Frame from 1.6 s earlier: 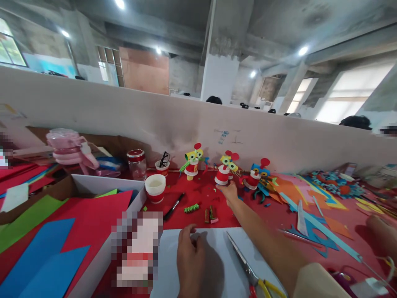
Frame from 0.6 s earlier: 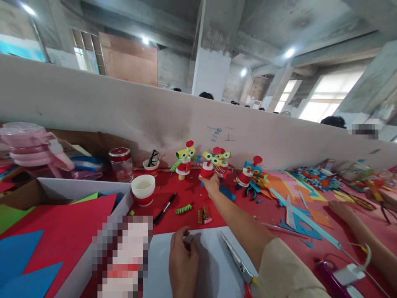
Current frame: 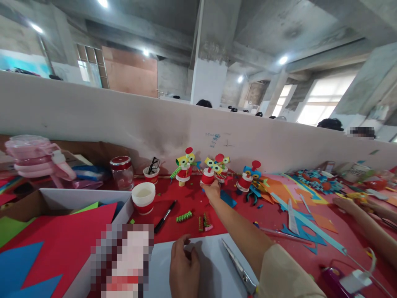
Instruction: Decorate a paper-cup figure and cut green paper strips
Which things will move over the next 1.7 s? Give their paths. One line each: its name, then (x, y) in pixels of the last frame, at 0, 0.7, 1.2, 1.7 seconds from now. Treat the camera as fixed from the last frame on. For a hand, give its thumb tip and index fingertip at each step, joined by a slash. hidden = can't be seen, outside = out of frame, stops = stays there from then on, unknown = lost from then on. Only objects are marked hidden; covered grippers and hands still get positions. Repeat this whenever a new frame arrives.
right hand: (206, 180)/(209, 178) (194, 190)/(197, 188) (182, 173)/(184, 171) (179, 173)/(183, 170)

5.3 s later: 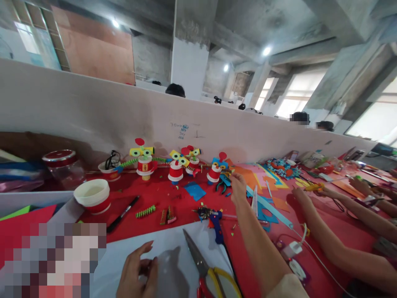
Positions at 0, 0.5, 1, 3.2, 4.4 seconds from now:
blue-headed paper-cup figure: (216, 169) (216, 169) hidden (121, 244) (122, 250)

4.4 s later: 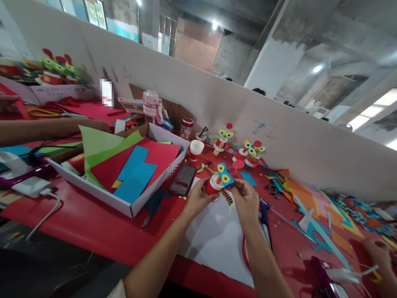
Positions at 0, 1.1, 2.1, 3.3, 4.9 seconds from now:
blue-headed paper-cup figure: (220, 180) (215, 178) (211, 182) (199, 203) (216, 173)
left hand: (219, 196)/(212, 179) (219, 194)/(213, 179) (212, 198)/(211, 179) (197, 208)/(196, 196) (182, 217)/(187, 211)
right hand: (231, 184)/(231, 181) (240, 195)/(241, 187) (217, 208)/(221, 196) (201, 209)/(203, 186) (211, 191)/(219, 176)

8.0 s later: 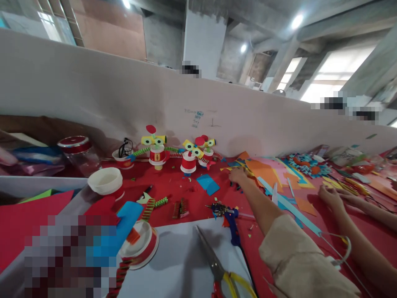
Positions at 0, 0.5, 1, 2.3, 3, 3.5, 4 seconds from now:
yellow paper scrap strip: (239, 169) (241, 156) outside hidden hidden hidden outside
right hand: (227, 178)/(228, 174) (242, 149)/(244, 146) (338, 266)/(338, 243) unknown

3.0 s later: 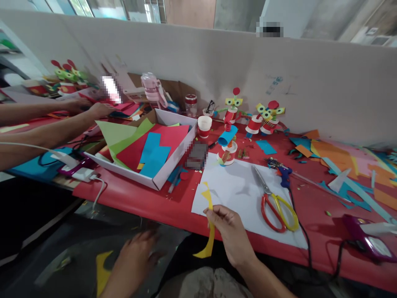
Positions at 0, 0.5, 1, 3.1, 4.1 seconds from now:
yellow paper scrap strip: (210, 223) (215, 210) (221, 203) (208, 190) (189, 199)
scissors with red and yellow handles: (270, 199) (270, 199) (270, 199) (257, 257) (238, 225)
left hand: (164, 243)/(168, 235) (216, 202)/(215, 208) (221, 189)/(221, 190) (205, 210)/(207, 208) (189, 183)/(181, 175)
right hand: (207, 208)/(207, 216) (223, 222)/(220, 230) (251, 228)/(237, 223) (269, 267)/(256, 254) (232, 239)/(233, 225)

